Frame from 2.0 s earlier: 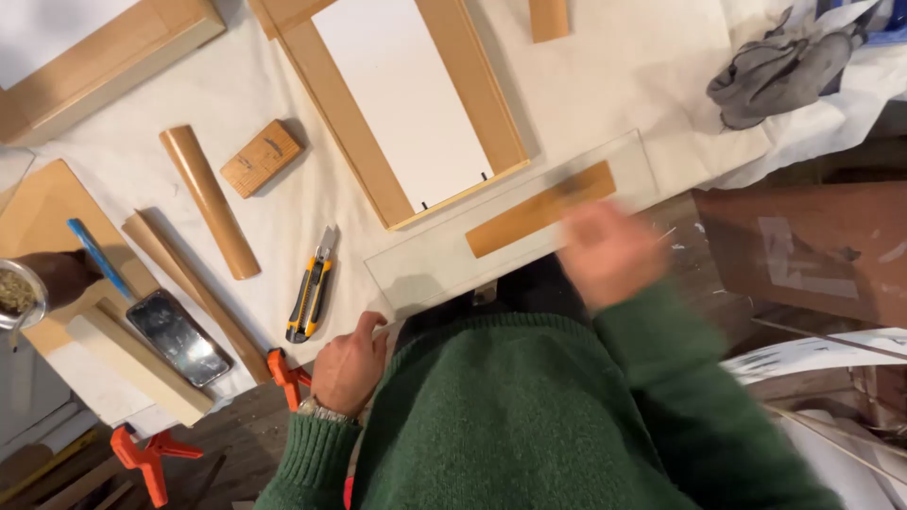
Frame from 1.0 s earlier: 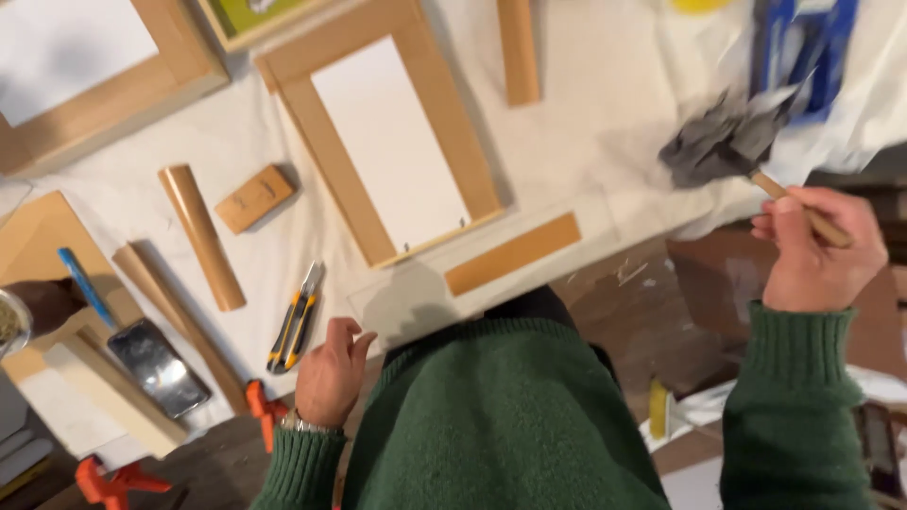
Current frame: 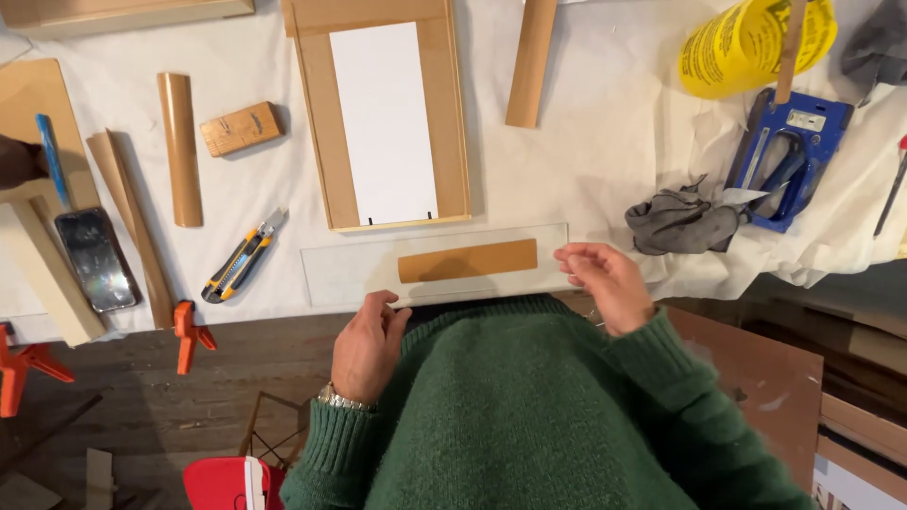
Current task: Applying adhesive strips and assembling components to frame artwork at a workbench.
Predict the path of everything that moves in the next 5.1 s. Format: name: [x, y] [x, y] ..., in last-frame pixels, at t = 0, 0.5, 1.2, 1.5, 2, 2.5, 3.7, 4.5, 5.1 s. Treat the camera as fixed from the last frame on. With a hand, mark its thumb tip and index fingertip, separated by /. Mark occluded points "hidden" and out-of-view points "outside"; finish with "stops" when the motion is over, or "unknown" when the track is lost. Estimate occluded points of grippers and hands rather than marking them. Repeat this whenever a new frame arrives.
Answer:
short brown paper tape strip: [468, 261] [457, 265] [417, 260] [415, 230] [412, 216] [414, 214] [409, 213] [405, 210] [403, 208]
left hand: [405, 310]/[389, 298] [378, 288]/[375, 273] [358, 274]/[355, 269] [335, 232]/[334, 232] [327, 225]/[325, 225] [328, 227]/[324, 227] [324, 226]/[323, 216] [329, 232]/[323, 214] [331, 231]/[324, 213]
right hand: [576, 257]/[567, 250] [542, 267]/[542, 260] [477, 275]/[486, 256] [471, 239]/[481, 231] [477, 211]/[491, 208] [477, 209]/[490, 207] [476, 208]/[490, 204] stops

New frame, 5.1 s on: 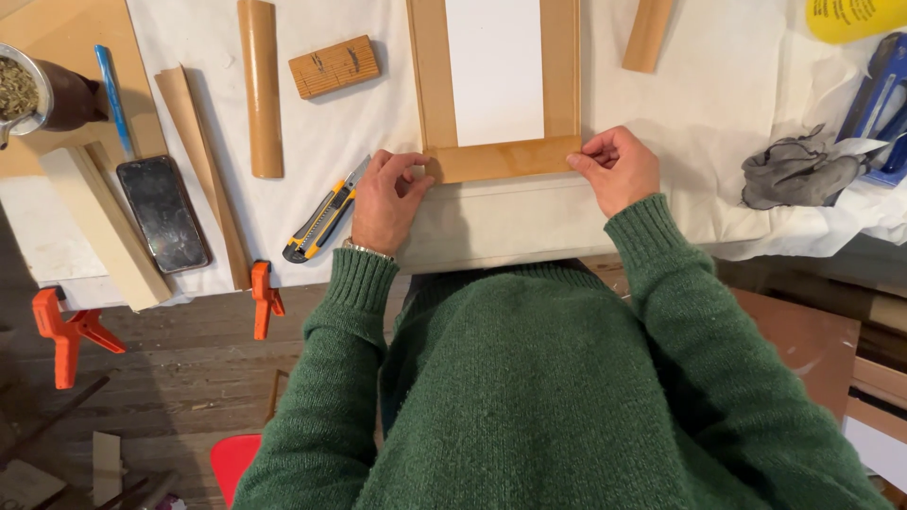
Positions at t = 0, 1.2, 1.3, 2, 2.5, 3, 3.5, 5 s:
short brown paper tape strip: [503, 160] [519, 149] stops
crumpled gray rag: [801, 173] [801, 173] [801, 173] outside [648, 210] [554, 207] [516, 177] [452, 171]
left hand: [429, 183]/[423, 162] [430, 177]/[430, 163] [420, 180]/[412, 179] [529, 193]/[502, 219] [594, 231]/[595, 200] [424, 190]/[442, 184] [442, 85]/[432, 114] [430, 92]/[420, 118]
right hand: [572, 159]/[587, 156] [651, 191]/[722, 138] [712, 186]/[786, 143] outside [644, 242]/[636, 223] [539, 209]/[557, 192] [503, 190]/[512, 164] [445, 188]/[447, 174]

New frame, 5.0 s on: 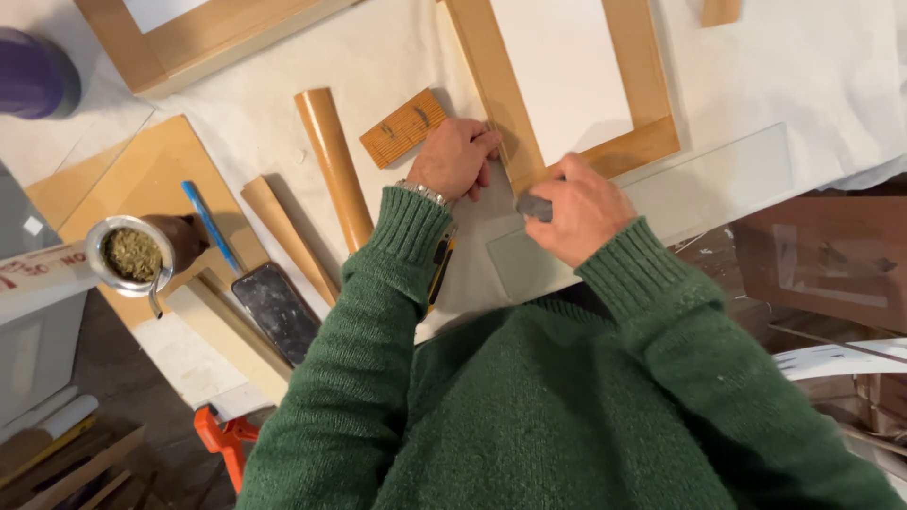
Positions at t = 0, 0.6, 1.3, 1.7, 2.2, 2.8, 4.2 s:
crumpled gray rag: [536, 207] [536, 218] [657, 127] [685, 116] [680, 151] [541, 247] [846, 83]
left hand: [496, 137]/[490, 164] [496, 133]/[490, 162] [490, 129]/[487, 160] [491, 128]/[487, 159] [492, 127]/[490, 158] [486, 139]/[485, 161] [474, 187]/[454, 193]
right hand: [535, 228]/[531, 211] [534, 237]/[533, 216] [651, 129]/[655, 116] [679, 118]/[685, 100] [684, 165]/[678, 150] [536, 267]/[539, 243] [860, 109]/[864, 93]

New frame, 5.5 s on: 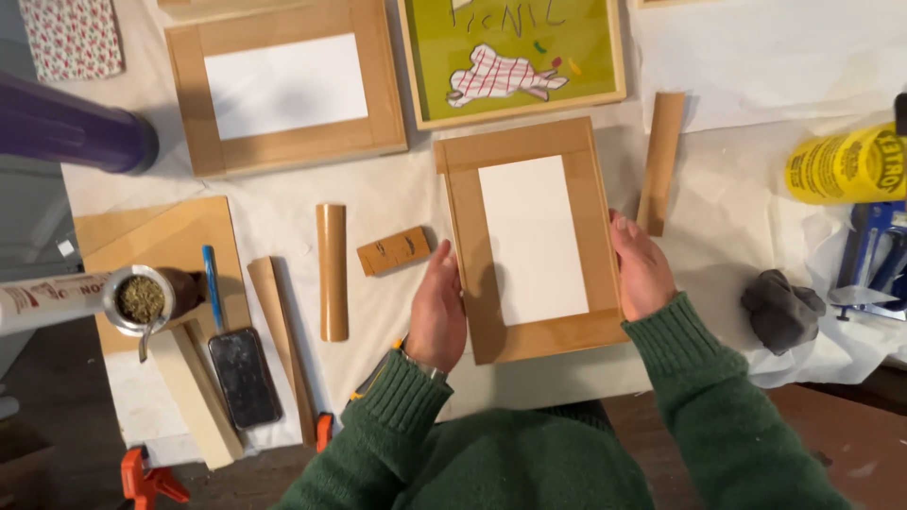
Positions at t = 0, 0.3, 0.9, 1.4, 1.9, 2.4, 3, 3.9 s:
wooden picture frame with taped back: [533, 241] [565, 173] [516, 6] outside [528, 21] [521, 24] [511, 24] [492, 43]
left hand: [446, 260]/[450, 242] [523, 262]/[523, 218] [553, 114]/[543, 101] [543, 108]/[538, 102] [477, 112]/[445, 33] [455, 103]/[454, 26] [457, 76]/[459, 16] [797, 201]/[781, 143]
right hand: [623, 223]/[595, 213] [615, 132]/[639, 91] outside outside [606, 115]/[671, 29] [612, 96]/[673, 21] [606, 96]/[657, 18] [765, 206]/[733, 154]

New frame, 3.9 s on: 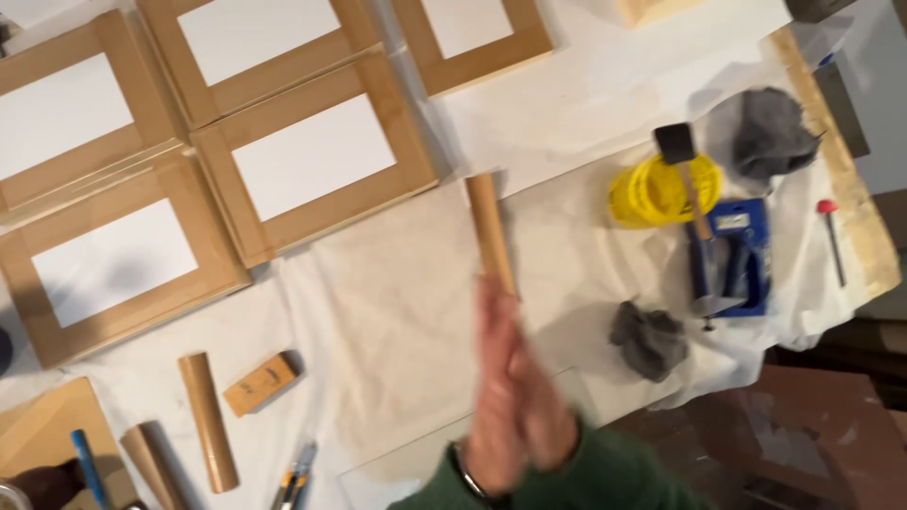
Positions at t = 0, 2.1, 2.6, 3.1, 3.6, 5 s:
wooden picture frame with black tabs: hidden outside [372, 367] [366, 442] [384, 398] [428, 344]
long brown paper tape strip: [153, 465] [153, 465] [153, 465] [153, 465] [153, 465] outside
left hand: [501, 375]/[498, 295] [538, 14]/outside [496, 506]/[456, 463] outside/[226, 496] [262, 467]/[268, 429] outside
right hand: [510, 354]/[489, 291] outside [388, 464]/[374, 395] [404, 499]/outside [491, 289]/[511, 280] outside

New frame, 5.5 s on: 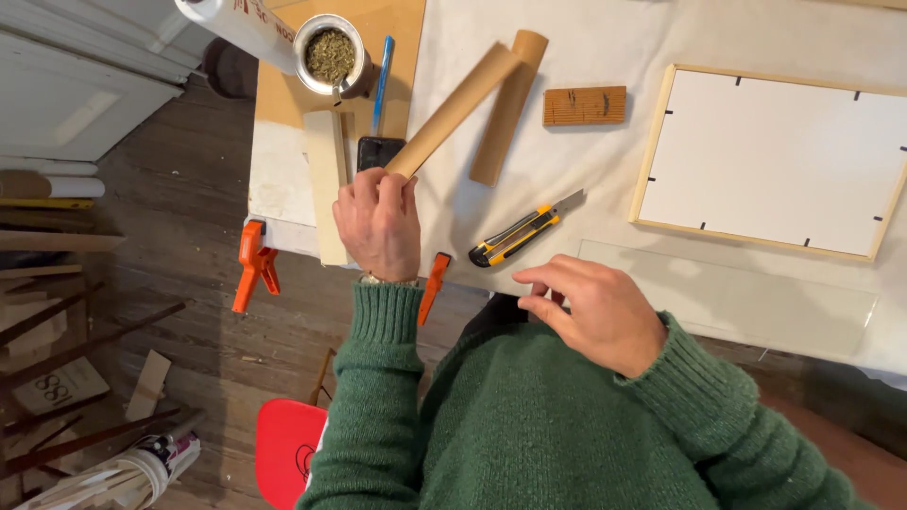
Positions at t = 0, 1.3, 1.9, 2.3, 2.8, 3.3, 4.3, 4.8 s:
long brown paper tape strip: [451, 113] [701, 332] [782, 353] [733, 318] [747, 307] [786, 318] outside outside
left hand: [412, 181]/[402, 183] [642, 304]/[637, 291] [639, 308]/[636, 309] [635, 290]/[628, 286] [654, 275]/[637, 273] [663, 277]/[651, 264] [676, 193]/[663, 184] outside
right hand: [526, 305]/[519, 281] [788, 378]/[762, 352] outside [835, 342]/[835, 345] [831, 324]/[849, 343] [896, 327]/outside unknown

